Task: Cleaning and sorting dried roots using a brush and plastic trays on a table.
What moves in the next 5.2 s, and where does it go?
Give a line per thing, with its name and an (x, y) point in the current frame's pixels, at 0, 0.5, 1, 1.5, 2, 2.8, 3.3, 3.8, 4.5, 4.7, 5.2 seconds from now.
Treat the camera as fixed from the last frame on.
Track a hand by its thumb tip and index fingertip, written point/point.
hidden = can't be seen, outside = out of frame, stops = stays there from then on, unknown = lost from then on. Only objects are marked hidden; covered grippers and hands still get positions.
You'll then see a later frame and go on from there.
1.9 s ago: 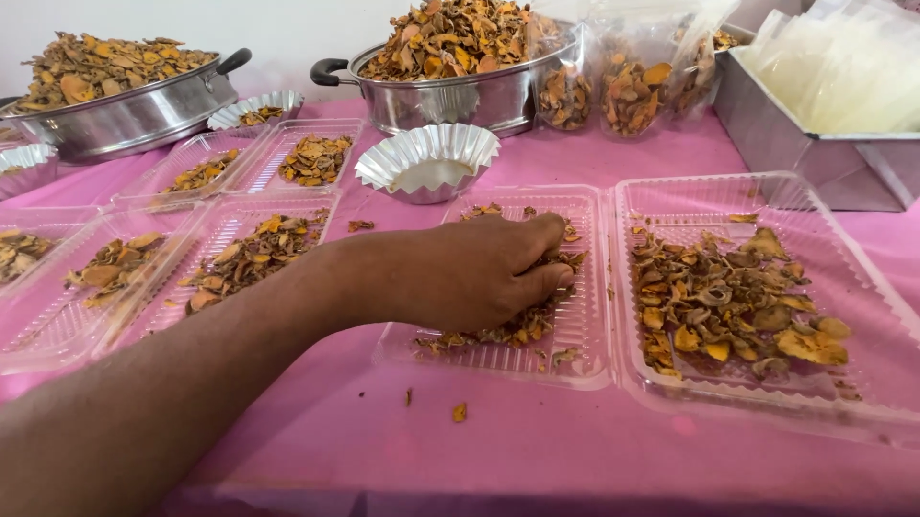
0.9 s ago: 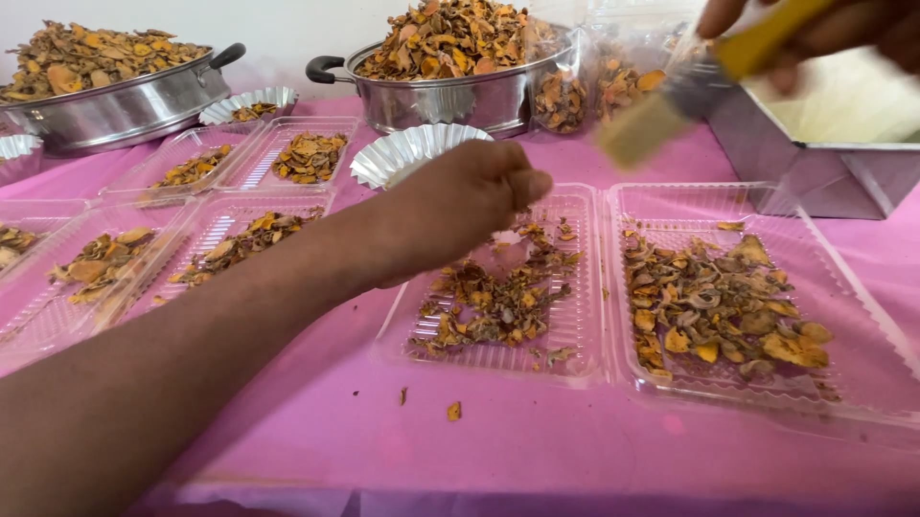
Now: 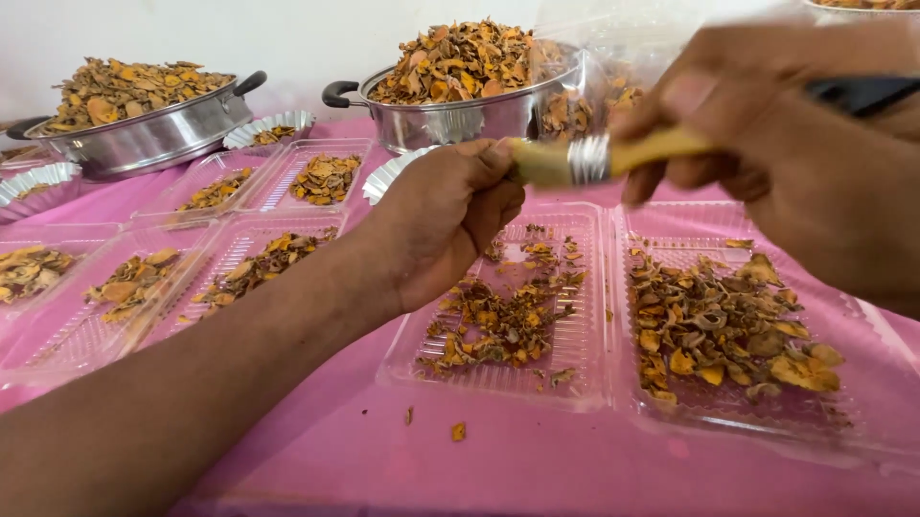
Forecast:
yellow-handled paintbrush: (664, 146) (733, 67) (732, 127) (647, 243) (653, 252) (664, 245) (656, 229) (655, 231) (683, 184) (713, 130) (690, 159)
small pinch of dried root slices: (515, 167) (571, 115) hidden hidden hidden hidden hidden hidden hidden hidden hidden
small bunch of dried root slices: hidden hidden hidden hidden hidden hidden hidden hidden (530, 202) (507, 176) (510, 178)
left hand: (501, 148)/(531, 155) (560, 113)/(557, 155) (544, 287)/(536, 221) (513, 296)/(512, 289) (473, 336)/(477, 286) (549, 308)/(523, 295) (525, 280)/(508, 287) (539, 281)/(521, 291) (535, 197)/(494, 236) (514, 158)/(517, 184) (512, 173)/(519, 164)
right hand: (689, 88)/(618, 144) outside/(727, 50) (734, 75)/(684, 133) (625, 230)/(594, 260) (625, 243)/(586, 269) (634, 238)/(596, 265) (642, 213)/(604, 244) (632, 215)/(600, 249) (676, 150)/(653, 199) (738, 86)/(686, 115) (704, 110)/(650, 135)

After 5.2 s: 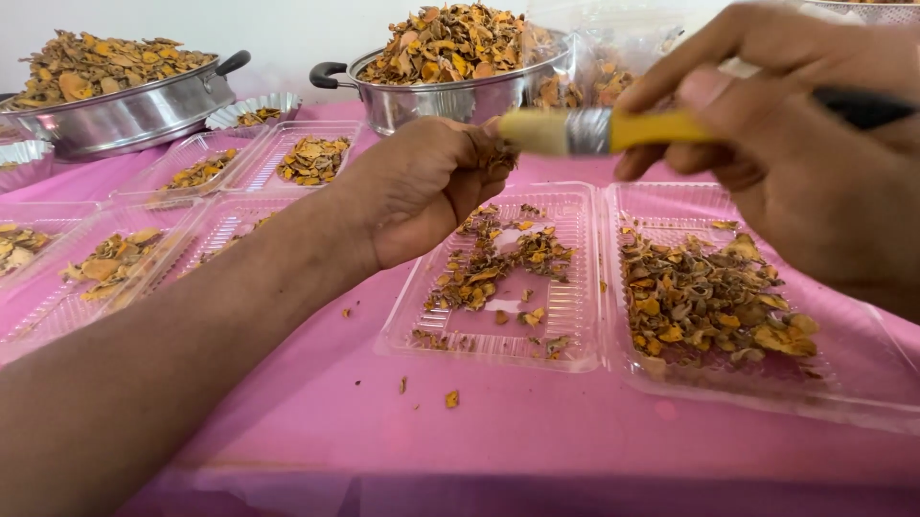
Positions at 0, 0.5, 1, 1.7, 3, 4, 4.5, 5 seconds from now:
yellow-handled paintbrush: (676, 129) (687, 135) (674, 153) (680, 165) (745, 50) (697, 98) (697, 94) (674, 95)
left hand: (502, 150)/(509, 141) (495, 155)/(508, 130) (508, 145)/(503, 133) (511, 115)/(502, 138) (677, 151)/(656, 178) (637, 274)/(606, 278) (697, 218)/(670, 221) (544, 256)/(491, 230)
right hand: (690, 79)/(638, 106) (707, 88)/(643, 122) (672, 123)/(631, 152) (703, 112)/(652, 140) (798, 0)/(746, 31) (710, 65)/(656, 82) (713, 53)/(665, 80) (667, 65)/(656, 92)

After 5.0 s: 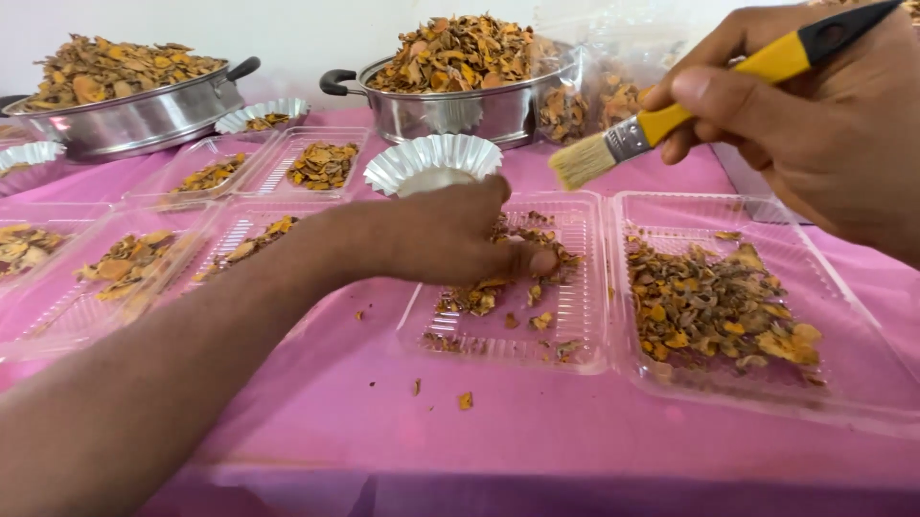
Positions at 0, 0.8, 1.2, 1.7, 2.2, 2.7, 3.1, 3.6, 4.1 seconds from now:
yellow-handled paintbrush: (690, 106) (625, 176) (550, 189) (554, 178) (617, 133) (637, 177) (645, 171) (705, 103) (712, 97)
small bunch of dried root slices: hidden hidden hidden hidden hidden hidden hidden (517, 223) (512, 174)
left hand: (559, 260)/(504, 235) (465, 199)/(459, 185) (434, 225)/(423, 245) (453, 229)/(419, 239) (456, 215)/(426, 240) (509, 301)/(490, 297) (539, 267)/(507, 281) (528, 194)/(526, 216) (511, 159)/(510, 158)
right hand: (684, 77)/(671, 102) (600, 198)/(574, 203) (533, 210)/(506, 210) (541, 209)/(513, 221) (580, 151)/(566, 170) (619, 190)/(592, 196) (623, 182)/(594, 195) (691, 85)/(680, 123) (707, 87)/(679, 102)

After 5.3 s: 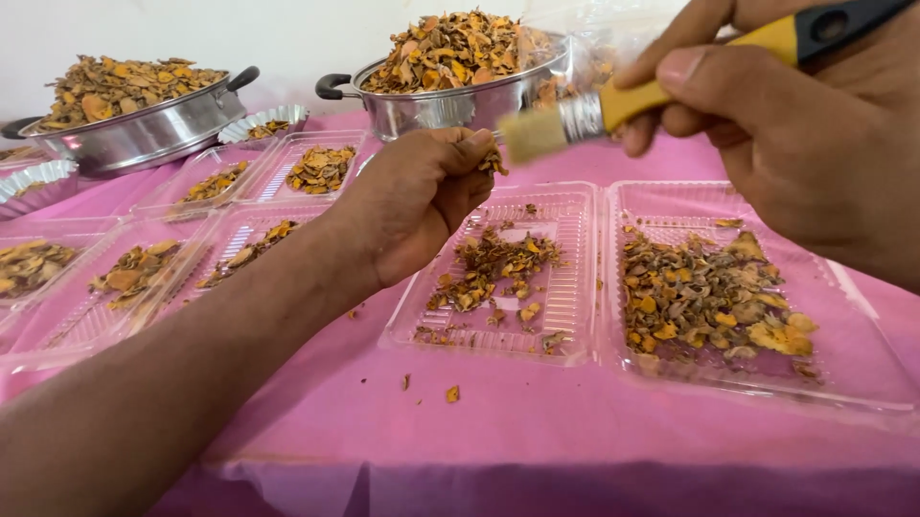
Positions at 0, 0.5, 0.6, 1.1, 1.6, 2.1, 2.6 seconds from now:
yellow-handled paintbrush: (683, 83) (687, 115) (702, 68) (703, 72) (675, 113) (649, 153) (653, 152)
small bunch of dried root slices: (490, 159) (496, 156) (517, 162) hidden hidden hidden hidden
left hand: (484, 138)/(483, 152) (490, 133)/(492, 142) (506, 136)/(519, 148) (713, 252)/(684, 234) (541, 330)/(461, 295) (403, 211)/(398, 226) (289, 209)/(289, 224)
right hand: (672, 63)/(644, 87) (653, 117)/(644, 127) (692, 44)/(663, 72) (680, 50)/(654, 80) (639, 115)/(624, 132) (619, 165)/(608, 178) (622, 164)/(606, 179)

